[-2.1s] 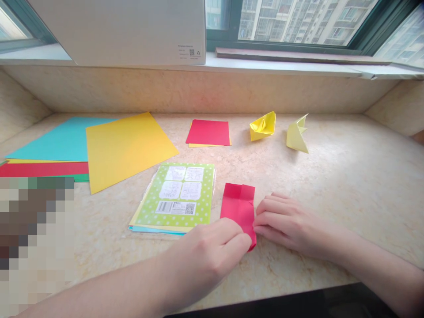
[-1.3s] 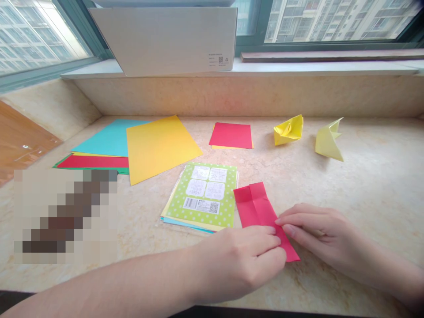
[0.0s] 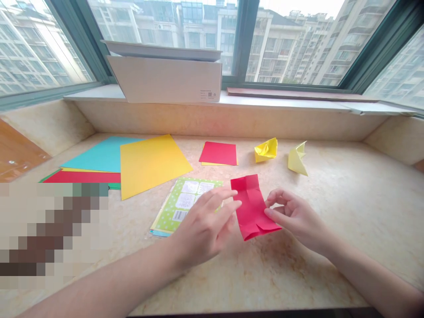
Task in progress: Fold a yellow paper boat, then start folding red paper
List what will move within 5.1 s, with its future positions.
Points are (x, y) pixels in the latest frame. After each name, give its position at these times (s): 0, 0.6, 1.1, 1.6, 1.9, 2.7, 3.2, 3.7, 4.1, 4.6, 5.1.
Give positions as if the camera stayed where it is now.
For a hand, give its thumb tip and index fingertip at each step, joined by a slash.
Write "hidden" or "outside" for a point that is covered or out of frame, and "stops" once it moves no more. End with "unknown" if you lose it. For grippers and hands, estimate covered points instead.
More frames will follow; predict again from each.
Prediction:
creased red origami paper: (252, 208) (257, 237) (253, 249) (243, 233) (250, 231) (257, 242) (264, 243) (261, 242) (260, 249) (258, 246) (259, 251)
left hand: (231, 220)/(243, 206) (247, 217)/(248, 220) (251, 222)/(249, 231) (245, 209)/(243, 210) (252, 226)/(251, 226) (254, 245)/(250, 250) (260, 243)/(258, 244) (259, 245)/(260, 255) (259, 245)/(256, 271) (254, 230)/(251, 263) (253, 232)/(237, 255)
right hand: (265, 208)/(268, 204) (260, 209)/(256, 209) (260, 219)/(250, 222) (269, 254)/(251, 233) (259, 231)/(262, 230) (257, 240)/(248, 240) (273, 245)/(259, 242) (261, 238)/(257, 248) (259, 244)/(260, 259) (261, 239)/(251, 250) (256, 236)/(257, 254)

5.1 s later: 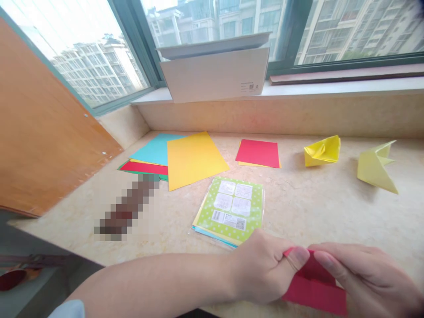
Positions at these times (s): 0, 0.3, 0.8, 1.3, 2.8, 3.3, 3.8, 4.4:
creased red origami paper: (315, 280) (310, 271) (306, 243) (295, 235) (296, 239) (292, 233) stops
left hand: (309, 256)/(285, 276) (305, 247)/(286, 269) (304, 265)/(299, 241) (303, 261)/(302, 257) outside/(303, 278) outside/(298, 273) outside/(301, 277) (295, 263)/(307, 250)
right hand: (309, 259)/(308, 280) (309, 251)/(308, 267) (298, 218)/(296, 224) (303, 244)/(287, 229) (295, 214)/(288, 215) (294, 212)/(285, 205) (306, 236)/(295, 229) (328, 251)/(298, 242)

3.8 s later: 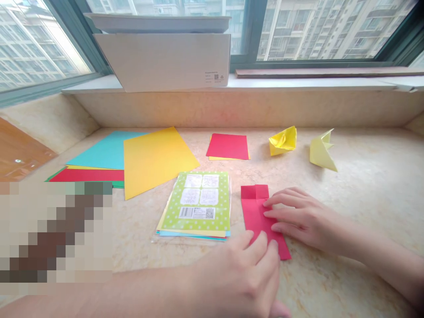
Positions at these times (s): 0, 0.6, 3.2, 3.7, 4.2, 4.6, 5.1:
creased red origami paper: (263, 220) (264, 222) (266, 220) (267, 223) (270, 230) (270, 210) (267, 221)
left hand: outside/(272, 266) (265, 256)/(275, 240) (262, 251)/(265, 246) (264, 257)/(266, 247) (262, 254)/(259, 250) (261, 233)/(262, 220) (257, 217)/(258, 211)
right hand: (275, 224)/(264, 220) (293, 235)/(267, 233) (269, 209)/(255, 204) (263, 214)/(258, 202) (267, 222)/(258, 224) (274, 213)/(265, 207) (272, 217)/(260, 207)

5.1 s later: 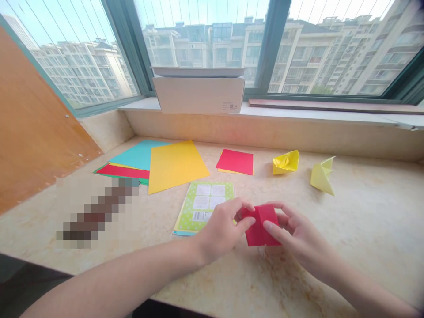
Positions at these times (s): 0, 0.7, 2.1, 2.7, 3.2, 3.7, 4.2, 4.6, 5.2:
creased red origami paper: (261, 225) (265, 239) (268, 255) (268, 241) (260, 244) (264, 245) (263, 243) stops
left hand: (253, 221)/(255, 216) (258, 243)/(264, 223) (270, 247)/(272, 281) (263, 239)/(274, 250) (268, 245)/(265, 257) (264, 240)/(265, 274) (259, 236)/(253, 273) (268, 246)/(261, 260) (268, 242)/(265, 258)
right hand: (265, 221)/(258, 214) (266, 224)/(263, 214) (277, 261)/(263, 252) (280, 242)/(267, 227) (267, 238)/(264, 248) (267, 242)/(269, 261) (269, 246)/(270, 271) (272, 239)/(274, 269) (268, 227)/(267, 243)

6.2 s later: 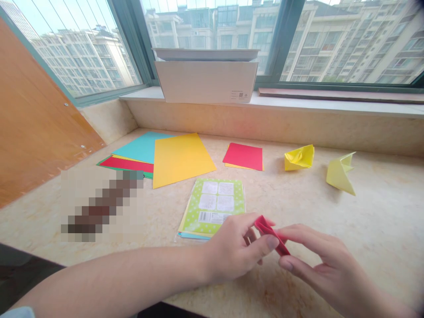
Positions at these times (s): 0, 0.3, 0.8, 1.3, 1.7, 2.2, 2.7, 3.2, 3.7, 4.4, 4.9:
creased red origami paper: (272, 236) (275, 234) (273, 239) (273, 242) (274, 243) (273, 237) (276, 230) (275, 232) (274, 228) stops
left hand: (284, 249)/(278, 236) (271, 231)/(273, 221) (263, 244)/(267, 237) (262, 248)/(259, 249) (262, 248)/(265, 243) (257, 244)/(269, 234) (260, 245)/(256, 249) (261, 246)/(254, 254) (266, 257)/(266, 258) (269, 266)/(270, 264) (272, 272)/(275, 257)
right hand: (278, 255)/(270, 242) (284, 231)/(273, 225) (279, 237)/(273, 227) (280, 242)/(271, 242) (270, 256)/(263, 232) (293, 237)/(278, 231) (292, 215)/(282, 216) (287, 225)/(280, 224) (290, 228)/(274, 218) (286, 223)/(269, 216) (285, 226)/(271, 222)

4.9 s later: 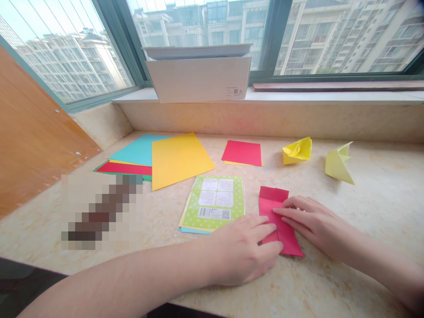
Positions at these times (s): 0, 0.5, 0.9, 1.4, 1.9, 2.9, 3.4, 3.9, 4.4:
left hand: (277, 266)/(278, 251) (278, 266)/(282, 245) (278, 265)/(280, 241) (277, 264)/(282, 243) (277, 266)/(279, 246) (276, 262)/(281, 246) (274, 258)/(289, 241) (272, 261)/(302, 263) (272, 256)/(281, 254)
right hand: (287, 219)/(273, 216) (288, 220)/(274, 218) (289, 220)/(274, 218) (289, 221)/(275, 218) (291, 225)/(277, 219) (292, 226)/(277, 220) (290, 228)/(277, 221) stops

